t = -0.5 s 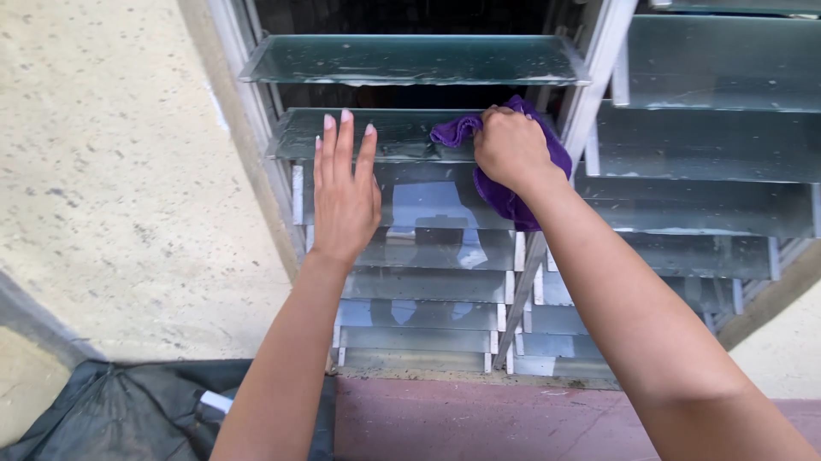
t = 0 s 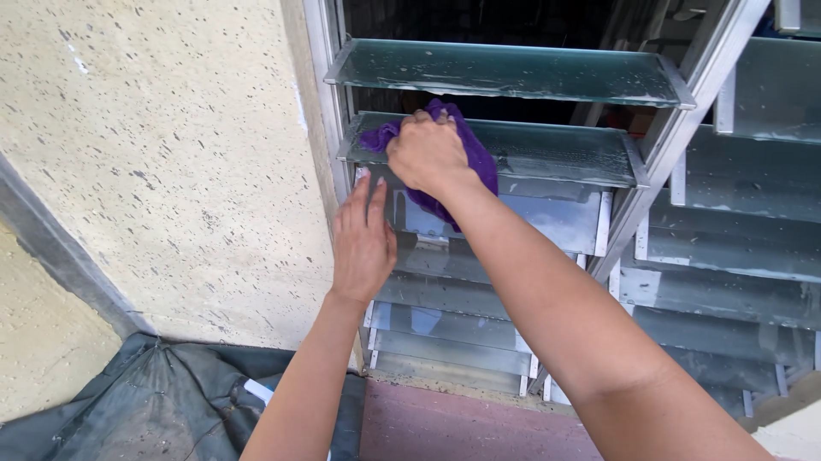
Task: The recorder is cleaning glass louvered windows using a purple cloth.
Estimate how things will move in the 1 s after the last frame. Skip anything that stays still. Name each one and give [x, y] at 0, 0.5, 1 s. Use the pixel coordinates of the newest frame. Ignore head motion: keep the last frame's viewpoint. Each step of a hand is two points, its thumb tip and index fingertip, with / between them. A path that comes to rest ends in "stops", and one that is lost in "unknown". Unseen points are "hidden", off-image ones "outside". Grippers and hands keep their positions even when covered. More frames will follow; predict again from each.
purple cloth: [445, 161] [410, 147] [454, 154]
left hand: [382, 225]/[379, 181] [417, 232]/[411, 197] [444, 215]/[442, 190]
right hand: [398, 137]/[413, 129] [362, 132]/[375, 121] [404, 158]/[430, 125]

